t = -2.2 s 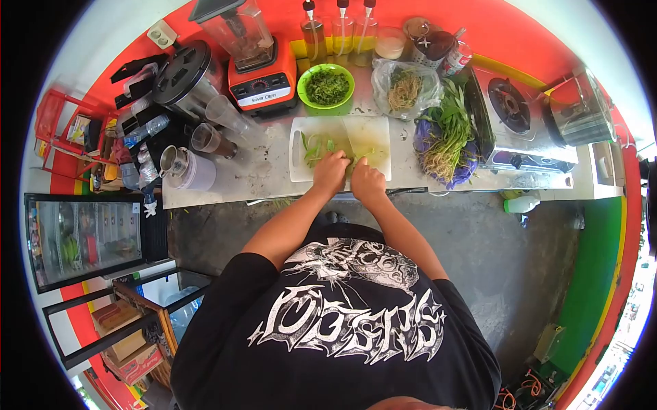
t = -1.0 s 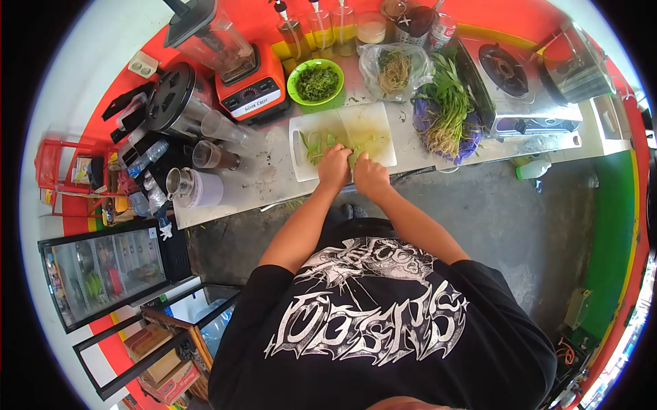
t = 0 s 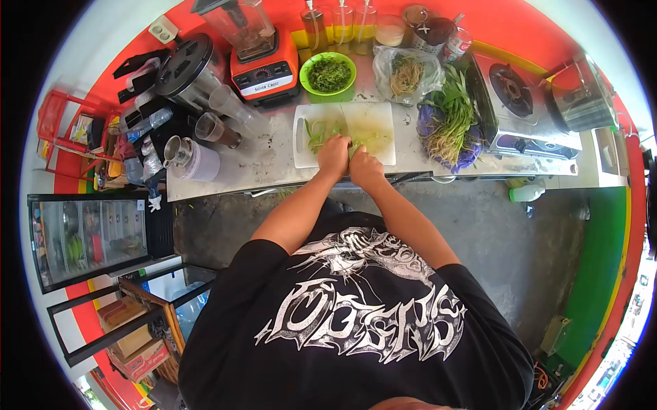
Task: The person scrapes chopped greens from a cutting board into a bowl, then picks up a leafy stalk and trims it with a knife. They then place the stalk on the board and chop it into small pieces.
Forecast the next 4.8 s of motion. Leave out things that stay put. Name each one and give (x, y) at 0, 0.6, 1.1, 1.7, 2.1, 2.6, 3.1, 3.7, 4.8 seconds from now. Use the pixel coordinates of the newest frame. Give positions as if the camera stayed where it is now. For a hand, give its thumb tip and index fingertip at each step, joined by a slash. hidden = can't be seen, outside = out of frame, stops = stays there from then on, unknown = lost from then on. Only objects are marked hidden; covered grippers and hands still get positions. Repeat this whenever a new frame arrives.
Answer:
kitchen knife: (348, 136) (348, 139) (347, 137) (346, 138) (344, 137) (345, 140) (342, 137) (342, 139) (363, 138)
left hand: (345, 145)/(349, 142) (345, 146)/(343, 143) (338, 154)/(344, 150) (334, 157)/(342, 150) (335, 149)/(340, 148) (336, 150)/(337, 147) (336, 151)/(335, 148) (335, 151)/(335, 147) (352, 146)/(356, 146)
right hand: (357, 162)/(362, 156) (355, 166)/(361, 158) (353, 166)/(360, 157) (351, 163)/(357, 155) (349, 161)/(355, 155) (346, 167)/(354, 161) (347, 161)/(354, 156) (345, 165)/(352, 161) (363, 162)/(373, 164)

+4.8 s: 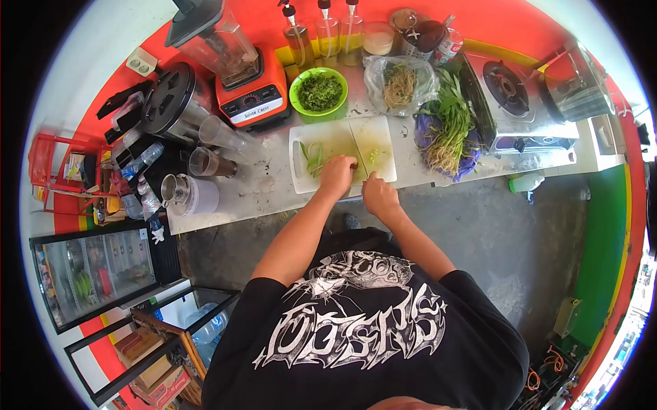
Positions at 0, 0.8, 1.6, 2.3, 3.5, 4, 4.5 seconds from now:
kitchen knife: (361, 157) (357, 156) (355, 156) (353, 158) (348, 158) stops
leafy green stalk: (355, 167) (353, 175) (350, 175) (348, 175) (344, 180) stops
left hand: (351, 167)/(355, 166) (345, 172)/(352, 169) (346, 172)/(350, 171) (344, 173)/(348, 171) (341, 182)/(347, 177) (335, 188)/(345, 176) (337, 187)/(344, 173)
right hand: (364, 182)/(374, 182) (362, 180)/(371, 177) (357, 175)/(367, 173) (357, 181)/(366, 178) (355, 186)/(363, 182) stops

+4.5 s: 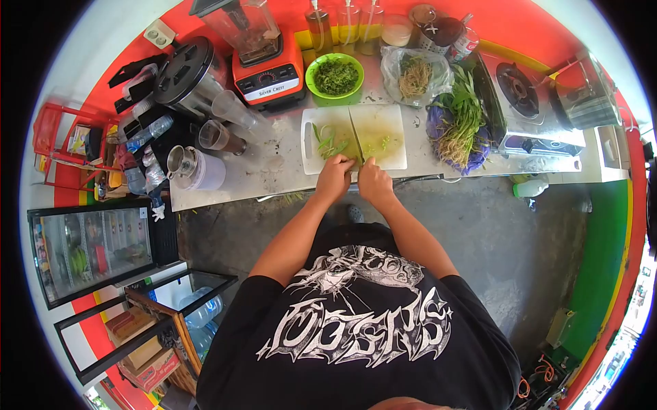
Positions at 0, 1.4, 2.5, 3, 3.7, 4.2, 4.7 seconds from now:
left hand: (347, 170)/(356, 157) (348, 161)/(347, 151) (339, 172)/(347, 163) (340, 172)/(344, 166) (339, 170)/(346, 163) stops
right hand: (366, 170)/(371, 165) (359, 173)/(370, 171) (351, 174)/(364, 174) (351, 180)/(363, 180) (352, 172)/(363, 171) (353, 177)/(362, 170) (374, 171)/(382, 167)

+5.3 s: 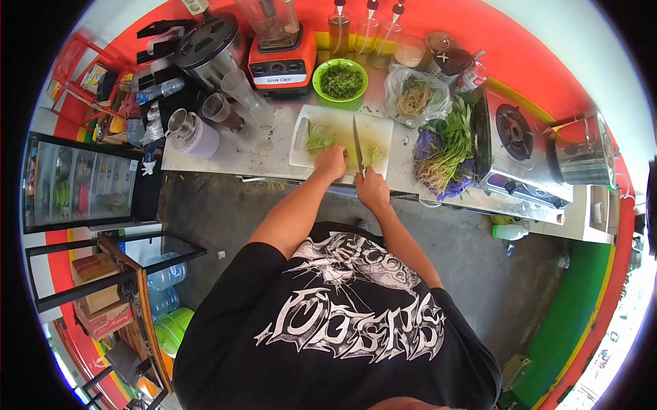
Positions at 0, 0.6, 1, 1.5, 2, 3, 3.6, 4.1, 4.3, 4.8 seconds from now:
kitchen knife: (358, 150) (353, 150) (351, 148) (349, 151) (347, 152) (344, 153) (369, 149) (365, 150) stops
leafy green stalk: (345, 154) (343, 157) (343, 157) (344, 159) (342, 160) (305, 139) hidden hidden hidden hidden
long green leafy stalk: (317, 140) (317, 140) (317, 140) (317, 140) (317, 140) (317, 140) (320, 143) (320, 144) (317, 137) (336, 156)
left hand: (343, 155)/(344, 153) (343, 157)/(343, 152) (343, 157)/(343, 152) (342, 159)/(344, 153) (342, 157)/(341, 155) (307, 138)/(308, 132) (316, 147)/(314, 144) (319, 142)/(316, 142) (311, 127)/(312, 130) (325, 154)/(321, 150)
right hand: (358, 171)/(367, 172) (354, 173)/(362, 172) (354, 172)/(361, 169) (352, 176)/(359, 171) (350, 180)/(357, 174) (341, 176)/(352, 176) (363, 168)/(373, 170) stops

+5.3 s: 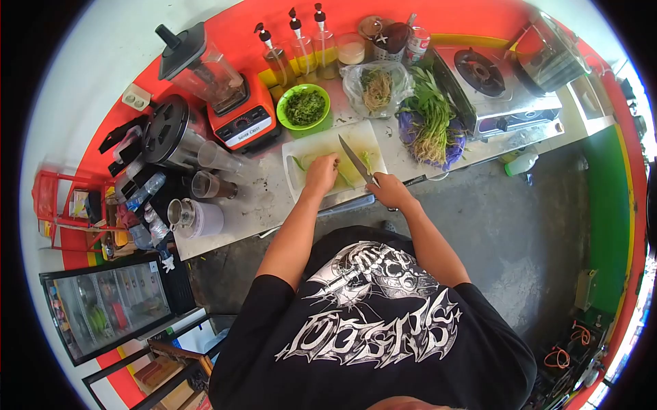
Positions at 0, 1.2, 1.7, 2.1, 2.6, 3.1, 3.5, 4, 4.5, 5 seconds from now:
kitchen knife: (359, 166) (356, 164) (358, 164) (357, 164) (353, 160) (351, 159) (349, 160) stops
left hand: (336, 167)/(337, 160) (333, 183)/(344, 170) stops
right hand: (368, 184)/(376, 181) (365, 178)/(373, 183) (365, 185)/(375, 186) (362, 185)/(372, 184) (356, 180)/(368, 179) (354, 178)/(366, 176) (353, 178)/(364, 175) (352, 181)/(363, 179) (350, 184)/(360, 183) (348, 184)/(358, 184)

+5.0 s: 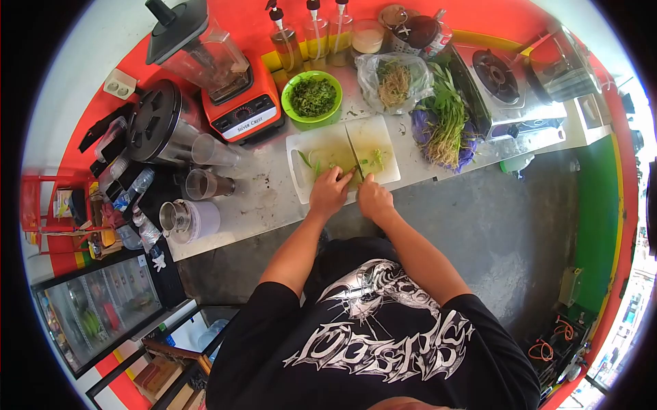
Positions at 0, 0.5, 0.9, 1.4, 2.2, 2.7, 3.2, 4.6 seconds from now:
long green leafy stalk: (350, 173) (349, 173) (349, 174) (349, 174) (330, 171) (348, 174) (348, 172) (339, 183)
left hand: (346, 182)/(355, 169) (345, 179)/(350, 171) (346, 179)/(349, 173) (347, 178)/(348, 172) (333, 171)/(330, 161) (351, 171)/(347, 164) (353, 169)/(349, 163) (334, 186)/(331, 176)

